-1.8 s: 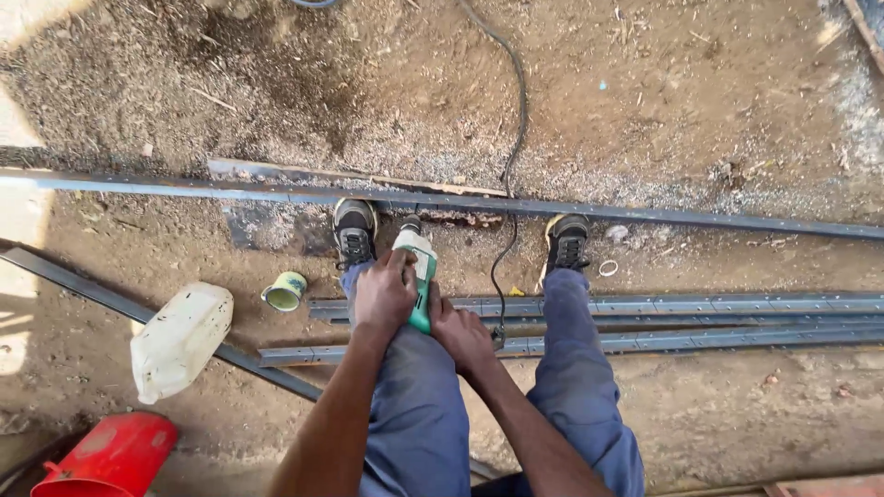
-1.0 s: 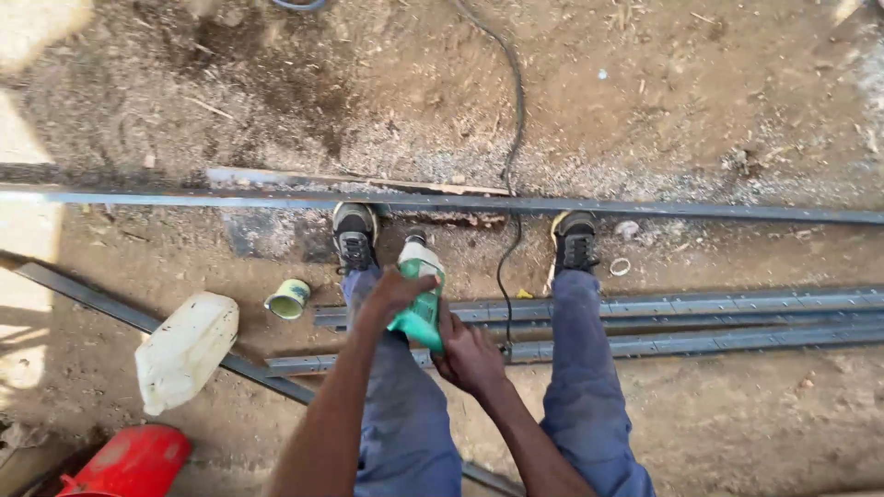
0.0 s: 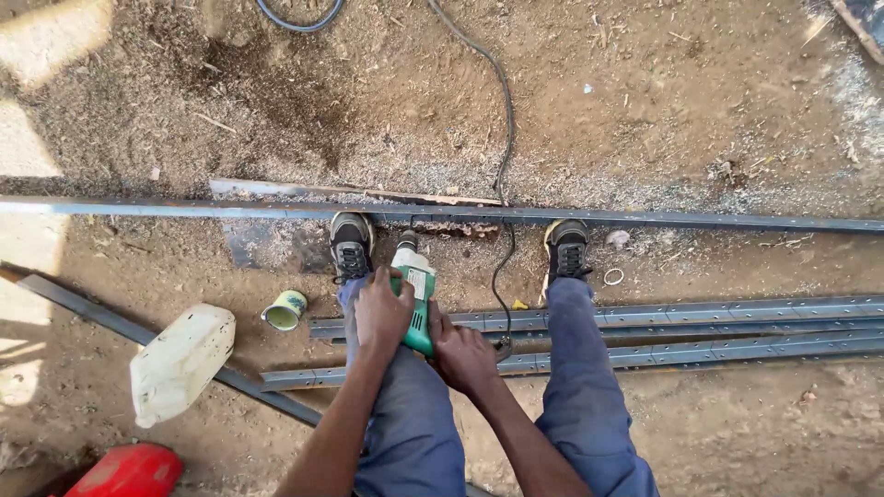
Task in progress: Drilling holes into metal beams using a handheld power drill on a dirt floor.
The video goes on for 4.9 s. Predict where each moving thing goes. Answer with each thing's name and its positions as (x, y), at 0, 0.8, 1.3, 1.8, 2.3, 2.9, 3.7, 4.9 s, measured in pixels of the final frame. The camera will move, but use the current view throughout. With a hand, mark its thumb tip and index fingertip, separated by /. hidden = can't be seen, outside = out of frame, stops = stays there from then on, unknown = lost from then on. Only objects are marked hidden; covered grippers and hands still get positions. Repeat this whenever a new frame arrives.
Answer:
green and white power drill: (413, 295) (411, 293) (418, 290) (418, 283) (417, 282) (417, 278) stops
left hand: (404, 286)/(399, 283) (433, 285)/(397, 283) (420, 284)/(400, 283) (413, 282)/(424, 280) (425, 283)/(431, 284) (423, 280)/(430, 280) (423, 268)/(431, 271) (422, 268)/(430, 271)
right hand: (432, 356)/(431, 302) (435, 355)/(434, 302) (440, 352)/(439, 297) (451, 338)/(435, 293) (439, 343)/(434, 300) (440, 339)/(434, 313) (443, 336)/(441, 284) (449, 328)/(444, 303)

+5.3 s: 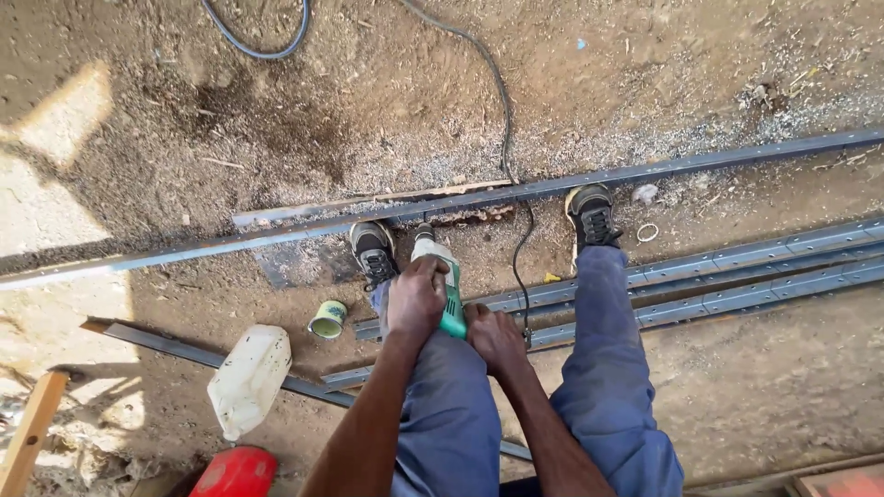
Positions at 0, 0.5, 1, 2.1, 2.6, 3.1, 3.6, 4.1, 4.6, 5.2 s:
green and white power drill: (438, 280) (439, 278) (437, 275) (435, 277) (437, 276) (439, 276) (430, 285) (429, 280) (456, 349) (462, 351)
left hand: (439, 273)/(448, 275) (437, 268)/(447, 271) (436, 269)/(447, 271) (436, 270)/(445, 273) (434, 269)/(444, 272) (428, 265)/(441, 268) (460, 272)/(409, 262) (470, 270)/(446, 265) (472, 348)/(435, 325) (439, 312)/(465, 312)
right hand: (468, 328)/(467, 320) (463, 327)/(461, 319) (461, 331)/(456, 324) (451, 331)/(451, 321) (452, 336)/(452, 325) (459, 333)/(459, 322) (457, 332)/(459, 323) (453, 324)/(457, 319) (488, 416)/(493, 378) (495, 419)/(494, 378)

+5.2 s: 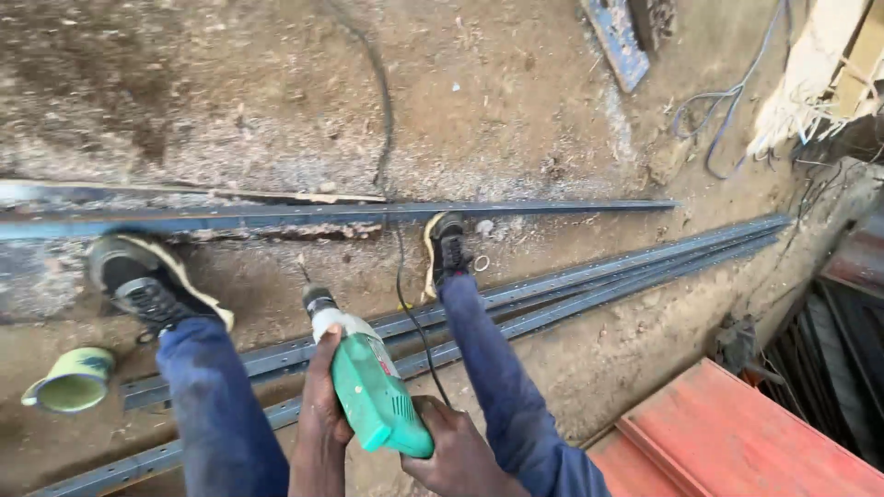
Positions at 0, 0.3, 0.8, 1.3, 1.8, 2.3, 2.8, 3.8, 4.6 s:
green and white power drill: (362, 376) (270, 382) (145, 397) (231, 397) (242, 373) (252, 379) (273, 372) (309, 360) (370, 358)
long steel angle beam: (269, 215) (269, 215) (269, 215) (204, 211) (187, 212) (223, 215) (237, 219) (225, 224) (225, 224)
left hand: (335, 327)/(360, 330) (221, 343)/(206, 342) (102, 354)/(96, 362) (188, 374)/(189, 369) (219, 358)/(211, 363) (231, 350)/(213, 358) (255, 345)/(237, 354) (269, 334)/(258, 333) (330, 320)/(311, 338)
right hand: (409, 452)/(403, 402) (324, 456)/(335, 405) (349, 314)/(357, 295) (245, 214)/(268, 196) (278, 208)/(290, 221) (306, 217)/(311, 221) (365, 219)/(385, 217) (357, 384)/(346, 346) (403, 417)/(428, 370)

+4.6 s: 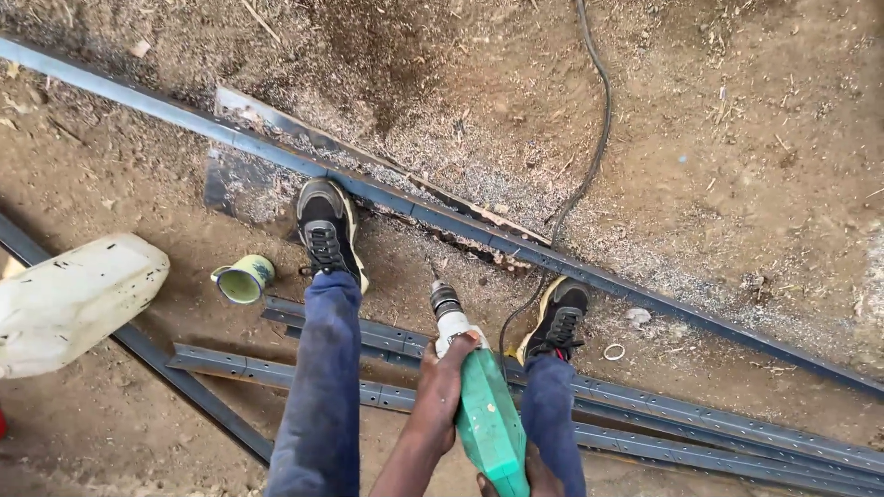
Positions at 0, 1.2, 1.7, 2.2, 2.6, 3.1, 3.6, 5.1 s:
green and white power drill: (479, 389) (468, 378) (447, 347) (454, 377) (492, 402) (530, 373) (534, 358) (536, 351)
left hand: (469, 335)/(438, 341) (448, 322)/(426, 323) (443, 305)/(426, 308) (436, 328)/(427, 327) (494, 347)/(482, 347) (542, 322)/(530, 326) (548, 310)/(538, 316) (549, 362)/(535, 355)
right hand: (481, 467)/(525, 433) (509, 400)/(484, 417) unknown

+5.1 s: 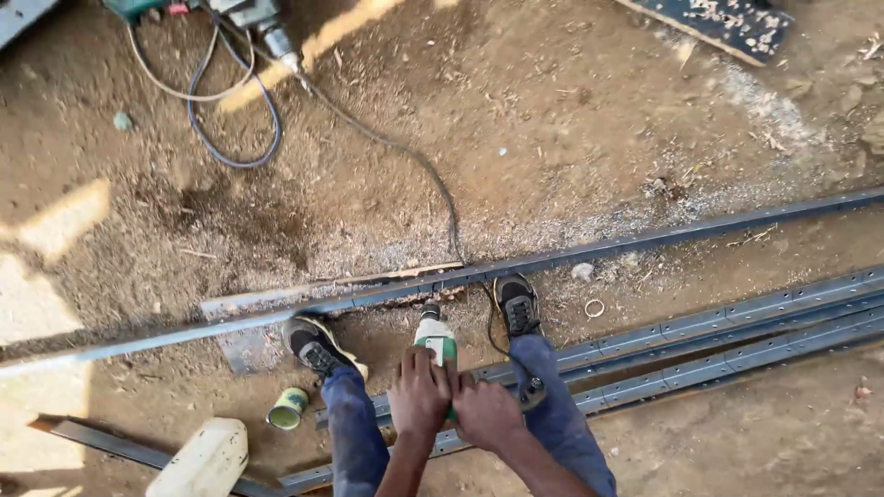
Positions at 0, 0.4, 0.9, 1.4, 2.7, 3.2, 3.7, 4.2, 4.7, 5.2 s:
green and white power drill: (437, 356) (443, 344) (434, 349) (431, 347) (432, 336) (436, 335) stops
left hand: (440, 361)/(435, 359) (456, 372)/(454, 358) (447, 372)/(446, 357) (446, 379)/(446, 356) (436, 363)/(441, 355) (438, 356)/(444, 350) (439, 354)/(443, 348) (441, 360)/(444, 354) stops
right hand: (450, 416)/(446, 359) (467, 402)/(460, 365) (451, 398)/(450, 355) (451, 399)/(450, 356) (453, 387)/(454, 371) (455, 381)/(457, 365) (455, 375)/(458, 364) (453, 380)/(458, 368) (456, 382)/(455, 355) (457, 378)/(461, 372)

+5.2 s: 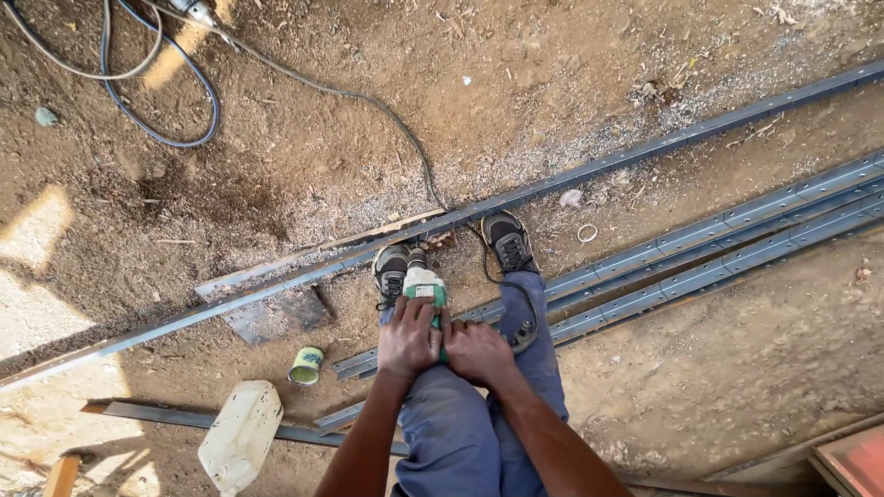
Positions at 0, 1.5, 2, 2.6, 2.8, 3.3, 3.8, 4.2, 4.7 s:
green and white power drill: (425, 297) (430, 291) (431, 289) (429, 290) (428, 290) (423, 303) (425, 306) (435, 341) (417, 334)
left hand: (434, 323)/(435, 315) (435, 314)/(440, 308) (435, 312)/(439, 307) (433, 312)/(437, 306) (433, 312)/(437, 306) (447, 284)/(405, 284) (454, 284)/(402, 284) (457, 327)/(403, 313) (435, 326)/(389, 322)
right hand: (448, 339)/(452, 331) (454, 330)/(448, 304) (453, 328)/(448, 302) (453, 328)/(446, 299) (453, 327)/(446, 300) (450, 331)/(451, 317) (454, 328)/(445, 300) (469, 383)/(454, 342) (454, 385)/(441, 348)

